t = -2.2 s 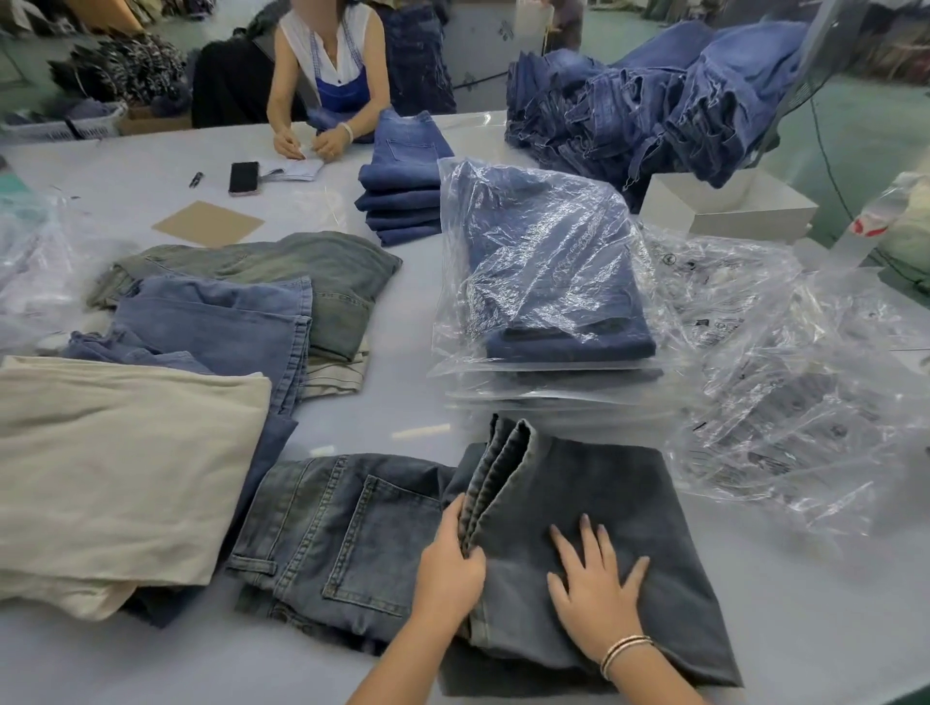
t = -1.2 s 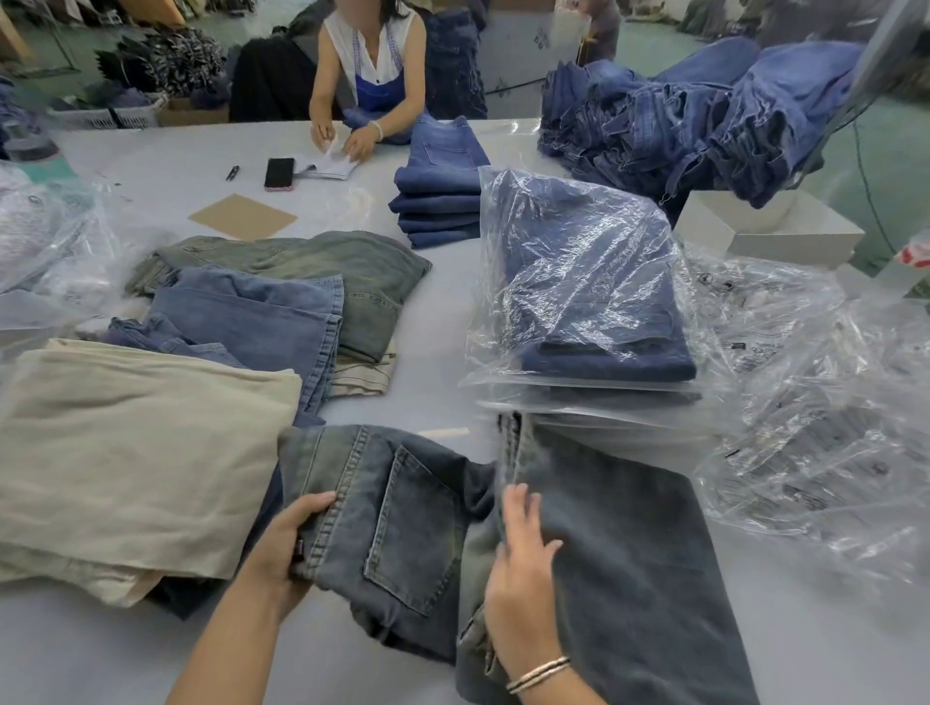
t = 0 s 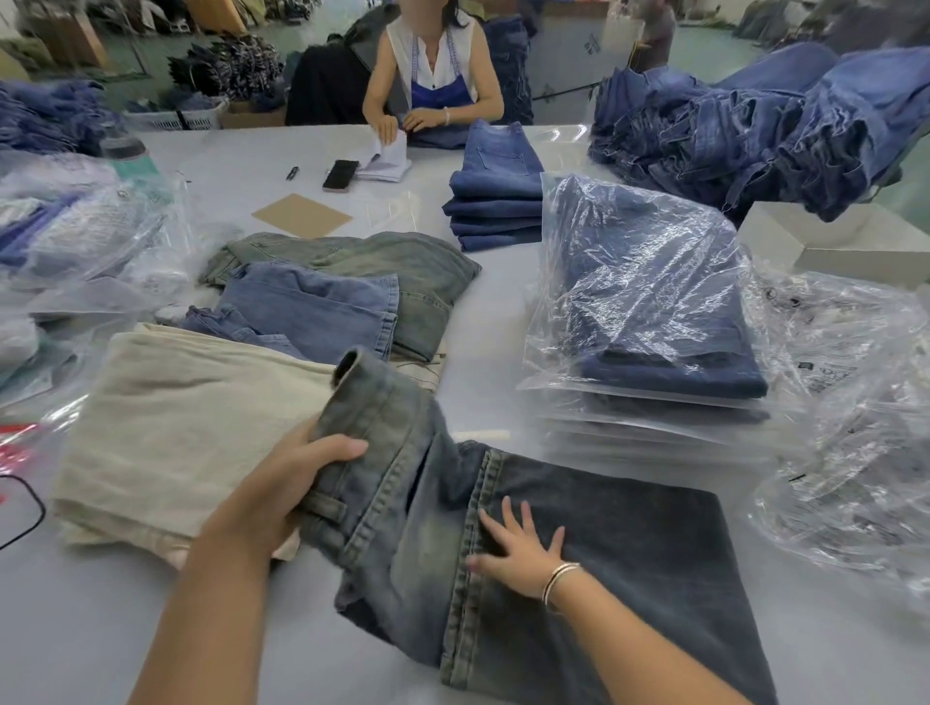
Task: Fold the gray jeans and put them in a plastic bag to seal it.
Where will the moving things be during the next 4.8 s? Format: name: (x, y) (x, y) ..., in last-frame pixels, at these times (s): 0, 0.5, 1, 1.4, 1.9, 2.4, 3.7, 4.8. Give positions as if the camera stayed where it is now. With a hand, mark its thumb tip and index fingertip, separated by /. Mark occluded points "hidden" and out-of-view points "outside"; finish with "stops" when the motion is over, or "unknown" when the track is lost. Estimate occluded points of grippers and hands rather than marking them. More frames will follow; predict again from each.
gray jeans: (516, 560) (586, 584) (608, 585) (513, 557) (497, 549) (498, 550) (498, 550) (482, 528)
clear plastic zip bag: (850, 487) (850, 487) (850, 487) (850, 487) (850, 487) (903, 497) (510, 542) (327, 504)
left hand: (372, 454)/(382, 431) (456, 527)/(444, 512) (505, 523)/(485, 524) (398, 524)/(375, 518) (491, 543)/(462, 502) (491, 538)/(462, 520) (369, 499)/(376, 499) (392, 467)/(387, 436)
right hand: (466, 552)/(480, 509) (701, 527)/(667, 561) (698, 558)/(740, 560) (628, 508)/(628, 490) (633, 501)/(625, 501) (697, 509)/(696, 520) (618, 512)/(620, 523) (508, 468)/(502, 439)

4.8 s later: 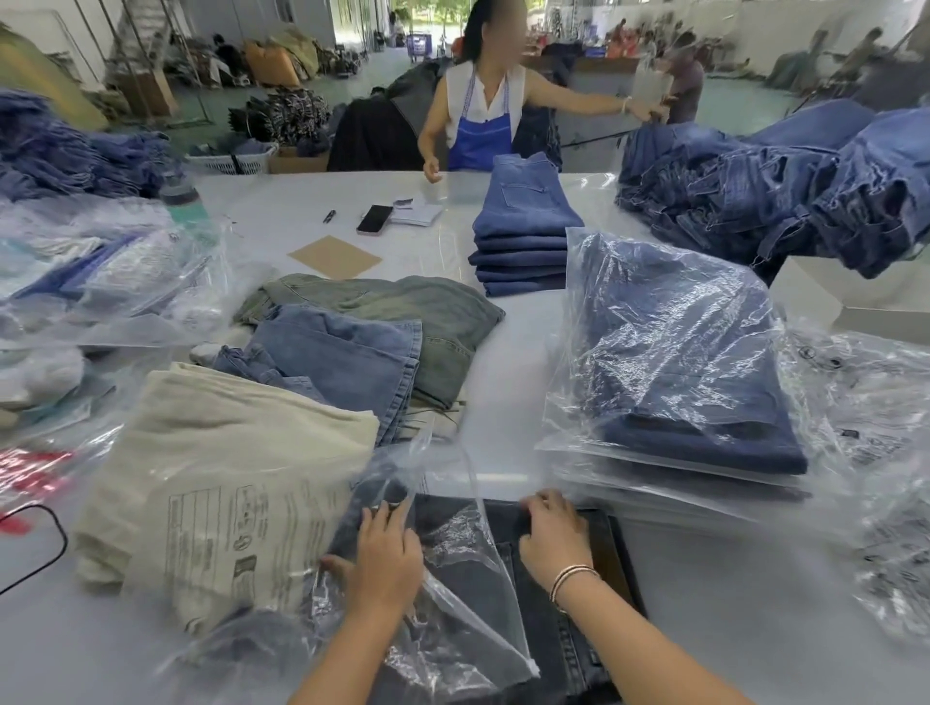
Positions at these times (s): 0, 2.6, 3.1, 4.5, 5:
gray jeans: (494, 596) (534, 572) (525, 586) (496, 600) (504, 596)
clear plastic zip bag: (334, 567) (301, 627) (271, 584) (319, 546) (348, 520)
left hand: (404, 522)/(402, 488) (397, 557)/(401, 550) (410, 506)/(399, 482) (501, 472)/(480, 495) (542, 476)/(524, 489)
right hand: (524, 531)/(519, 497) (535, 518)/(528, 488) (506, 537)/(479, 496) (470, 541)/(453, 517) (513, 529)/(529, 535)

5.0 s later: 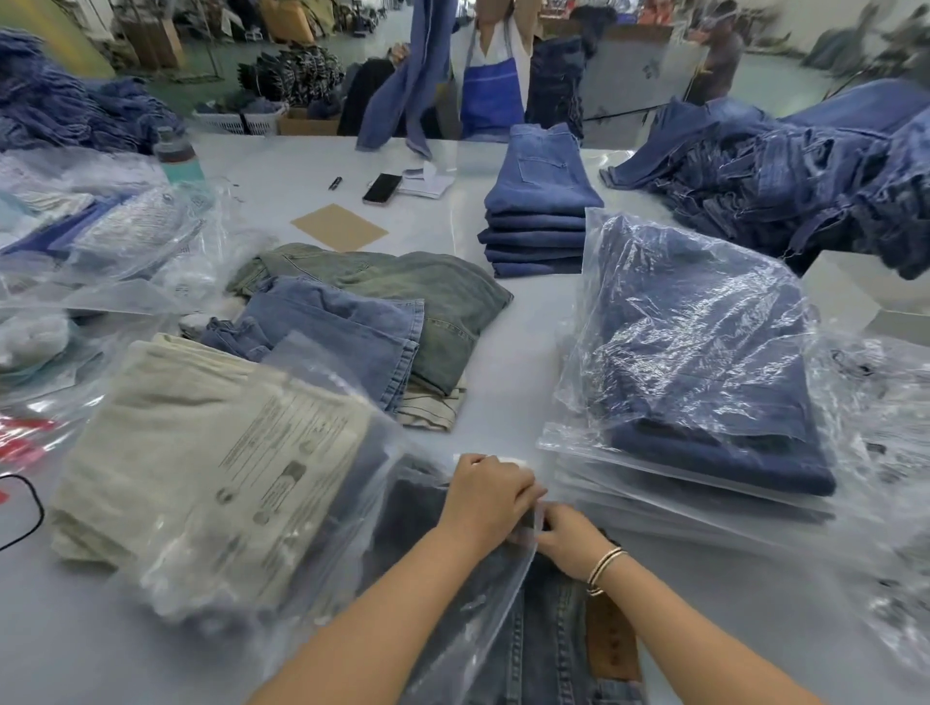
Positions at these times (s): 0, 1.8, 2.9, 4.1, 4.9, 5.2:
gray jeans: (494, 603) (490, 543) (452, 548) (441, 413) (453, 449) (457, 449)
clear plastic zip bag: (327, 523) (470, 446) (465, 430) (441, 447) (458, 410) (461, 408)
left hand: (542, 480)/(522, 491) (397, 580)/(407, 584) (358, 509)/(367, 524) (302, 385)/(296, 385) (283, 301)/(290, 301) (290, 312)/(305, 301)
right hand: (508, 532)/(524, 540) (539, 547)/(555, 552) (567, 502)/(562, 505) (593, 306)/(597, 349) (633, 274)/(641, 299) (628, 268)/(626, 285)

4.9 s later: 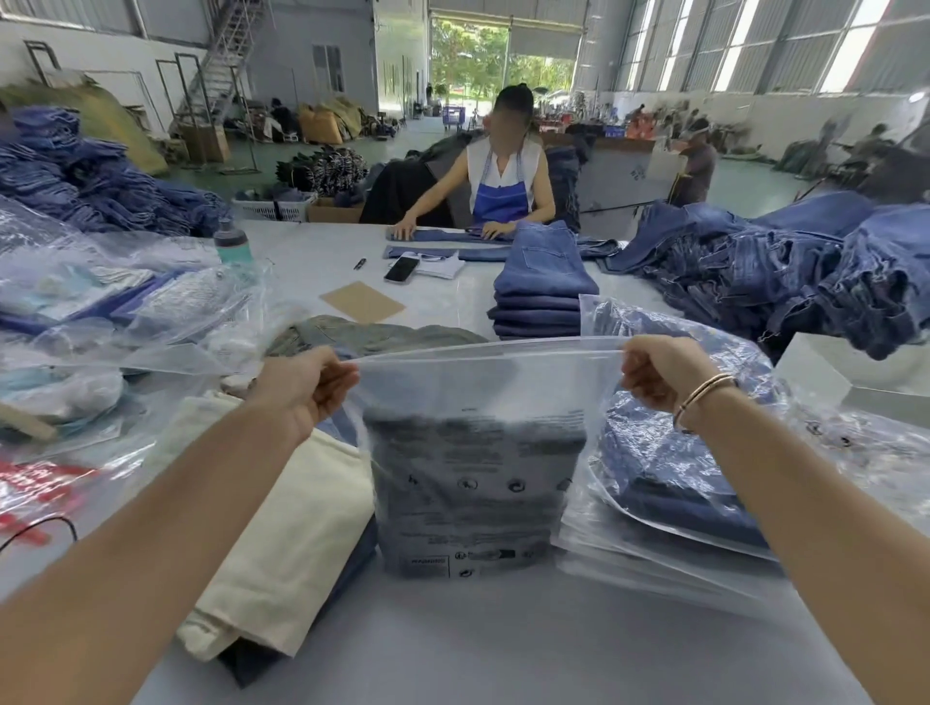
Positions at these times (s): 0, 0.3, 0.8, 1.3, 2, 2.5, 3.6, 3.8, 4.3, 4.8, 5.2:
gray jeans: (472, 491) (476, 492) (474, 495) (473, 504) (465, 507) (465, 510) (618, 400) (601, 443) (620, 427) (674, 413) (671, 416)
clear plastic zip bag: (477, 458) (479, 456) (475, 462) (487, 471) (467, 463) (466, 471) (618, 404) (608, 438) (620, 433) (677, 426) (671, 428)
left hand: (339, 364)/(347, 364) (345, 373)/(358, 365) (353, 372)/(358, 364) (378, 374)/(382, 367) (325, 366)/(321, 366) (338, 368)/(333, 364) (521, 358)/(549, 390) (531, 394)/(532, 443) (565, 379)/(553, 372) (641, 385)/(646, 344) (665, 420)/(641, 384)
right hand: (619, 349)/(625, 369) (614, 344)/(613, 358) (595, 349)/(592, 341) (380, 365)/(382, 354) (621, 356)/(624, 362) (467, 474)/(464, 369) (650, 458)/(628, 449) (630, 497)/(622, 469) (665, 374)/(682, 385) (679, 390)/(698, 359) (669, 413)/(687, 382)

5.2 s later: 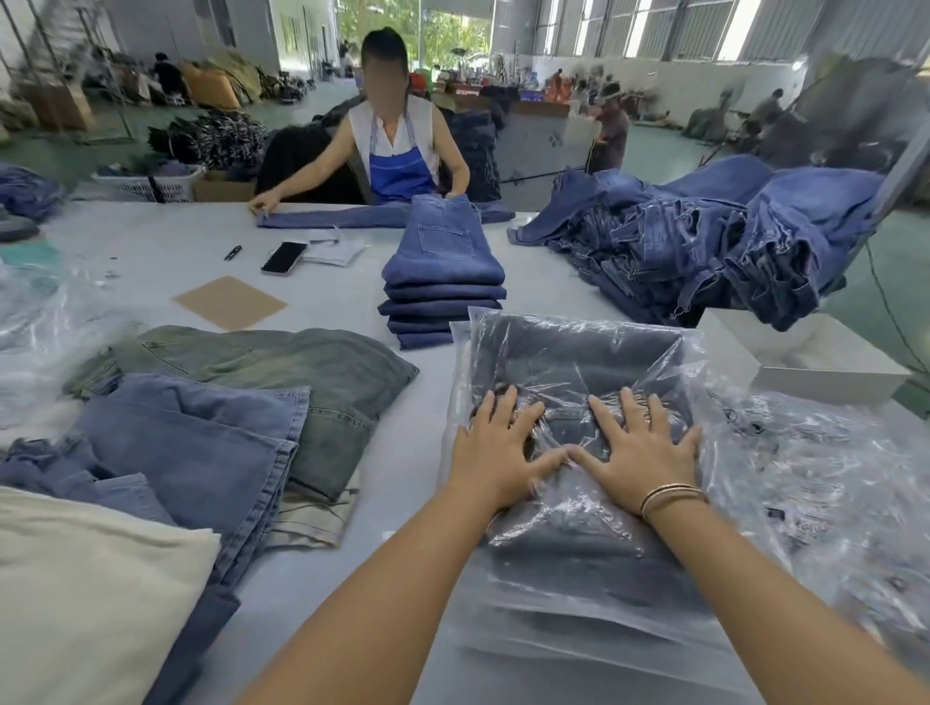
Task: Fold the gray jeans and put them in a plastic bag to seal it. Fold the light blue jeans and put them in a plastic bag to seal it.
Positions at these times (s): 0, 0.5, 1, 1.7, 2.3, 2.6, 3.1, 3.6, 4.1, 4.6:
light blue jeans: (196, 628) (196, 628) (213, 629) (238, 629) (193, 490) (248, 450) (296, 442) (308, 395) (376, 644) (381, 650)
left hand: (565, 449)/(539, 401) (511, 458)/(514, 417) (264, 549)/(271, 504) (121, 668)/(85, 580) (13, 605)/outside (237, 571)/(140, 466) (165, 420)/(181, 426) (101, 385)/(107, 386) (143, 673)/(103, 624) (136, 609)/(139, 590)
right hand: (568, 441)/(592, 393) (558, 440)/(587, 392) (293, 545)/(287, 511) (167, 609)/(175, 613) (185, 373)/(142, 404) (228, 329)/(157, 324) (282, 461)/(321, 391) (421, 568)/(433, 588) (446, 585)/(432, 566) outside/(317, 644)

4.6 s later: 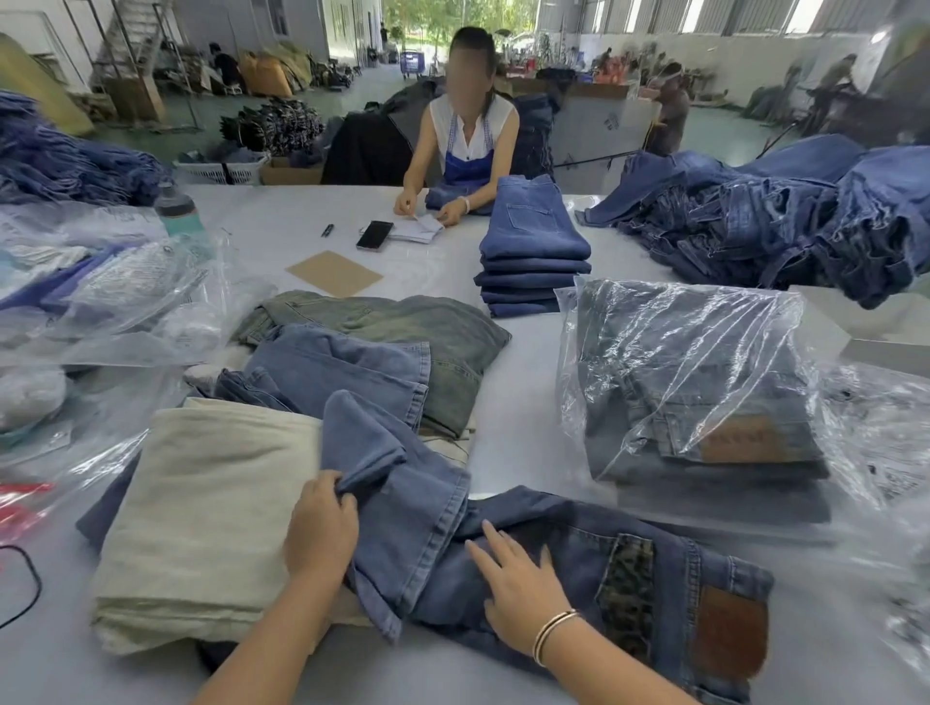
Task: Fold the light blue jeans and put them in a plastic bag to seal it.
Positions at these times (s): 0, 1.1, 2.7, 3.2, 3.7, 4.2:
light blue jeans: (501, 560) (462, 569) (442, 559) (447, 559) (458, 558) (461, 561)
left hand: (342, 493)/(341, 481) (460, 577)/(437, 528) unknown
right hand: (489, 595)/(471, 536) (483, 539)/(478, 509) (489, 546)/(502, 505) (488, 545)/(478, 543) (467, 572)/(460, 579) (430, 585)/(421, 600)

